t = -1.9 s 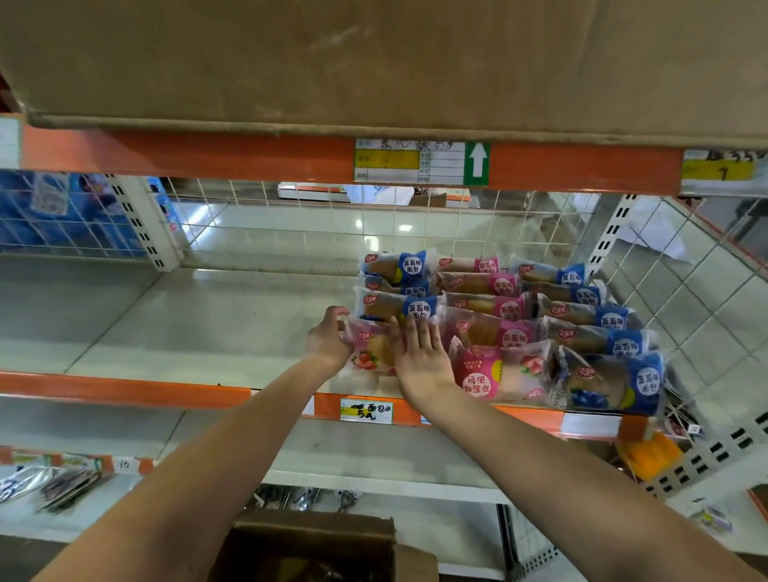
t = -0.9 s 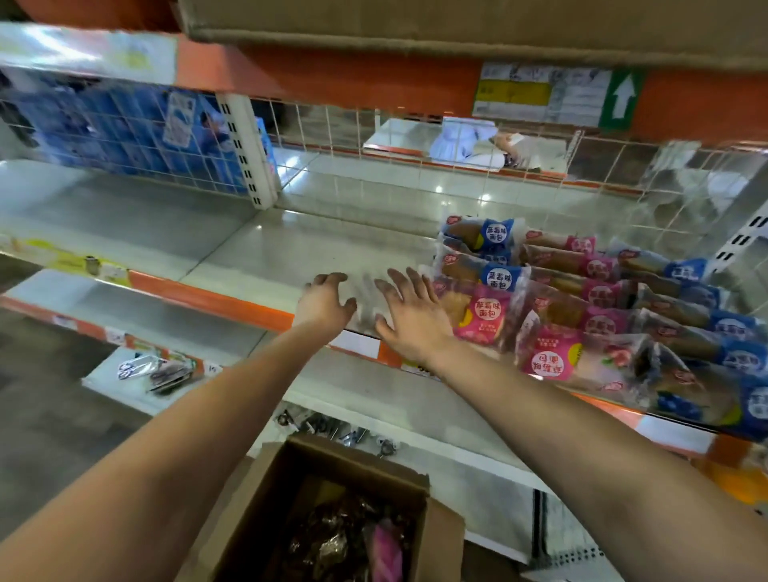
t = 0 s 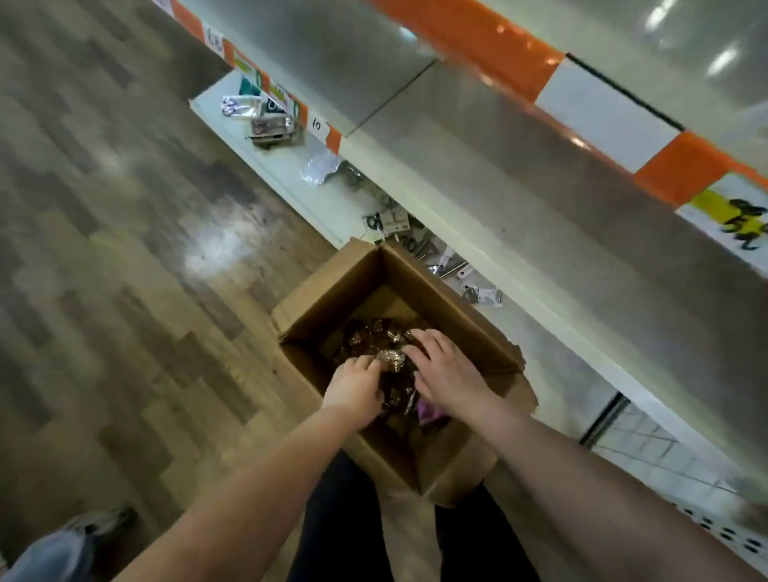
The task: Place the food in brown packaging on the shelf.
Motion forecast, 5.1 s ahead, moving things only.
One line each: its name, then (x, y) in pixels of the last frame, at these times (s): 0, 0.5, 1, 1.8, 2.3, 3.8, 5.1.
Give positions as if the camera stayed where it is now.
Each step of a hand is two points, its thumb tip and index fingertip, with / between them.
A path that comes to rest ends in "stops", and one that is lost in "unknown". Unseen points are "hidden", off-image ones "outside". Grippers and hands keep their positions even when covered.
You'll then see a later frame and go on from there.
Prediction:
pink packaged bread: (428, 410) (428, 410) (428, 410) (362, 252) outside outside outside
left hand: (383, 383)/(384, 356) (396, 409)/(392, 392) (396, 414)/(390, 395) (318, 244)/(312, 216) outside outside outside
right hand: (414, 370)/(402, 340) (436, 403)/(420, 371) (448, 387)/(440, 376) (387, 274)/(385, 233) outside unknown

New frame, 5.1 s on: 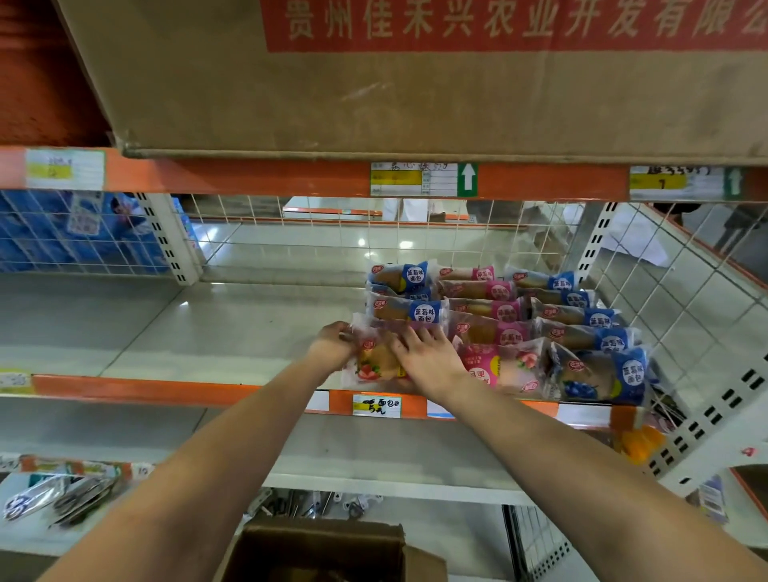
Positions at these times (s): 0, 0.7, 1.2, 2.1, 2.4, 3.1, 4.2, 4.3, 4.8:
pink packaged bread: (390, 354) (402, 366) (404, 366) (415, 364) stops
left hand: (355, 341)/(360, 340) (336, 364)/(336, 340) (347, 368)/(340, 342) (308, 388)/(316, 378) (248, 509)/(255, 495) outside outside outside outside
right hand: (405, 400)/(400, 346) (418, 381)/(392, 344) (391, 380)/(389, 343) (332, 383)/(331, 371) (263, 469)/(264, 456) (290, 574)/(280, 556) outside outside outside

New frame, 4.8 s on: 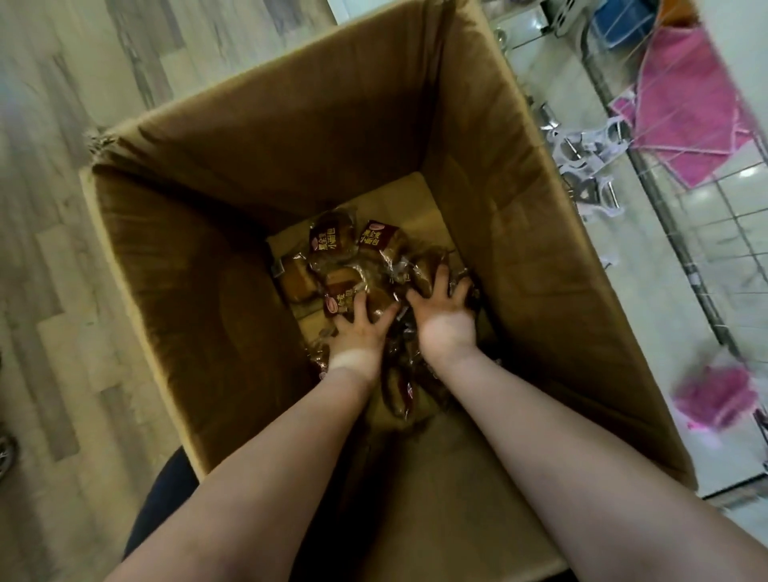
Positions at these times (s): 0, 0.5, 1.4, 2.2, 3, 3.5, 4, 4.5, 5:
bunch of brown packaged buns: (358, 306) (343, 313) hidden hidden hidden hidden hidden hidden hidden
brown packaged bun: (426, 294) (412, 305) hidden hidden hidden hidden hidden hidden hidden
left hand: (378, 359)/(394, 299) (358, 360)/(364, 295) unknown
right hand: (428, 340)/(410, 287) (411, 324)/(410, 285) unknown

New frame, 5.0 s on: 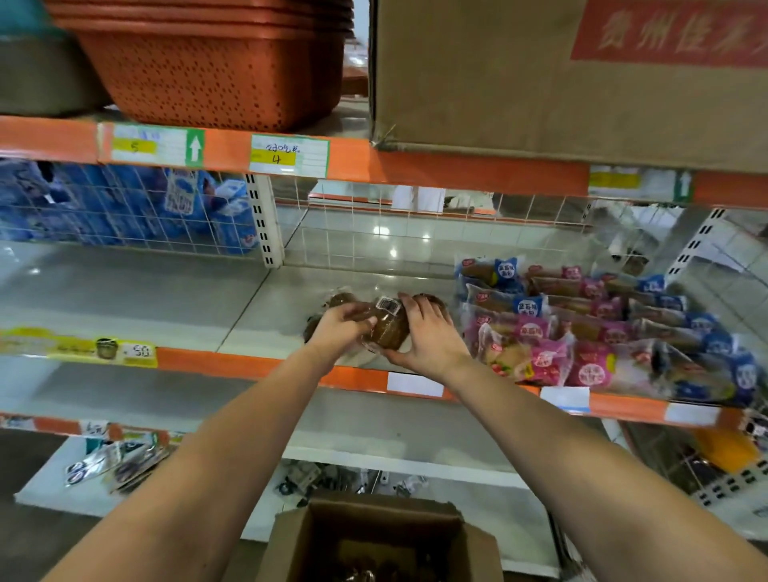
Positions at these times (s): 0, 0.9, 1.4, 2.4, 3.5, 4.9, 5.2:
brown packaged bun: (388, 324) (388, 321) (423, 329) (405, 306) (407, 283) (423, 271) (418, 278)
left hand: (372, 323)/(370, 309) (371, 320)/(378, 310) (406, 334)/(404, 323) (413, 275)/(410, 278) (408, 265)/(410, 264) (378, 267)/(376, 266) (386, 308)/(378, 291)
right hand: (379, 348)/(401, 290) (383, 343)/(406, 291) (424, 352)/(432, 297) (423, 294)/(437, 278) (421, 287)/(439, 255) (422, 277)/(432, 249) (429, 281)/(427, 258)

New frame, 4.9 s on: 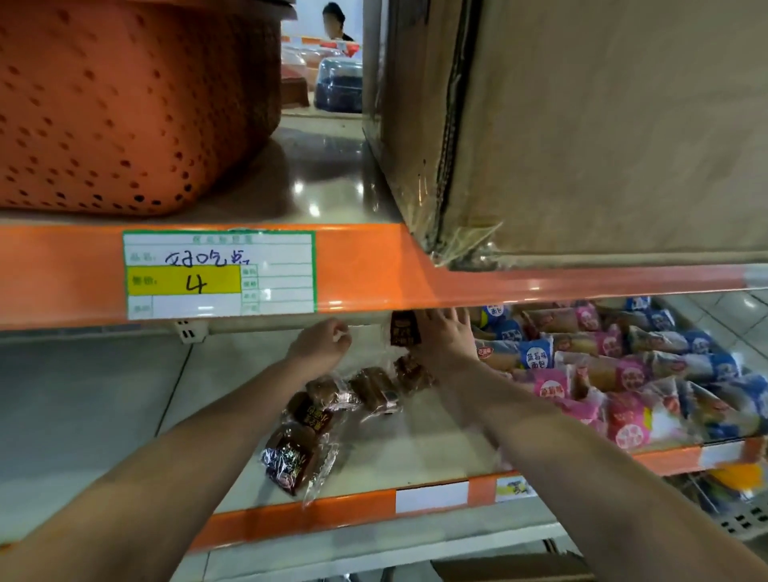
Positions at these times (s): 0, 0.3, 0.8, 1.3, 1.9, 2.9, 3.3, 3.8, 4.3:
brown packaged bun: (413, 372) (413, 372) (413, 372) (413, 372) (413, 372) (410, 359) (416, 366) (413, 370) (390, 383)
left hand: (351, 333)/(345, 327) (369, 385)/(351, 359) (372, 385)/(363, 358) (373, 384)/(364, 357) (372, 384)/(363, 357) (344, 366)/(340, 345) (355, 362)/(355, 344) (363, 370)/(364, 352) (352, 367)/(354, 348)
right hand: (409, 337)/(414, 297) (414, 335)/(406, 305) (417, 331)/(414, 303) (421, 328)/(417, 291) (404, 334)/(415, 296) (415, 363)/(407, 333) (400, 387)/(402, 364) (383, 395)/(389, 358) (377, 395)/(384, 358)

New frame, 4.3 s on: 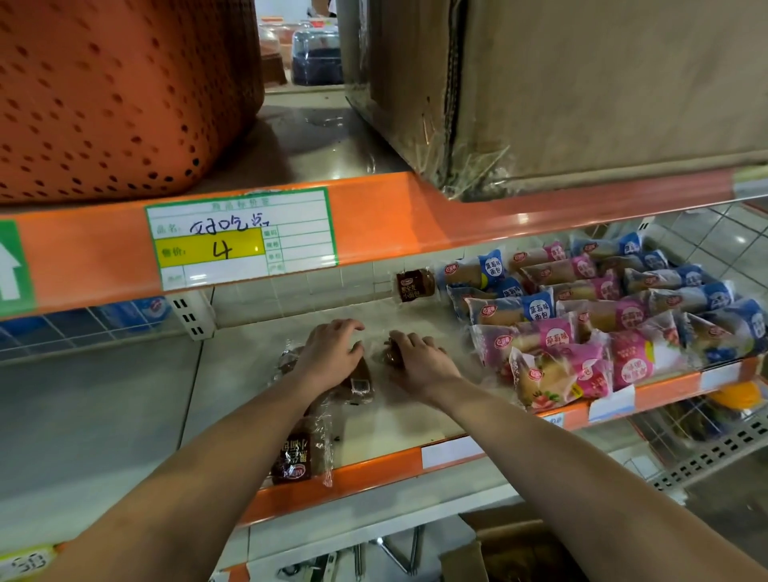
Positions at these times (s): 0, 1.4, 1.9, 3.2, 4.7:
brown packaged bun: (401, 353) (407, 334) (398, 338) (420, 317) (420, 298)
left hand: (363, 341)/(361, 324) (367, 326)/(373, 309) (377, 324)/(381, 320) (379, 357)/(369, 335) (347, 335)/(335, 319)
right hand: (390, 365)/(392, 330) (410, 334)/(415, 306) (418, 340)/(418, 313) (428, 330)/(422, 297) (364, 343)/(357, 316)

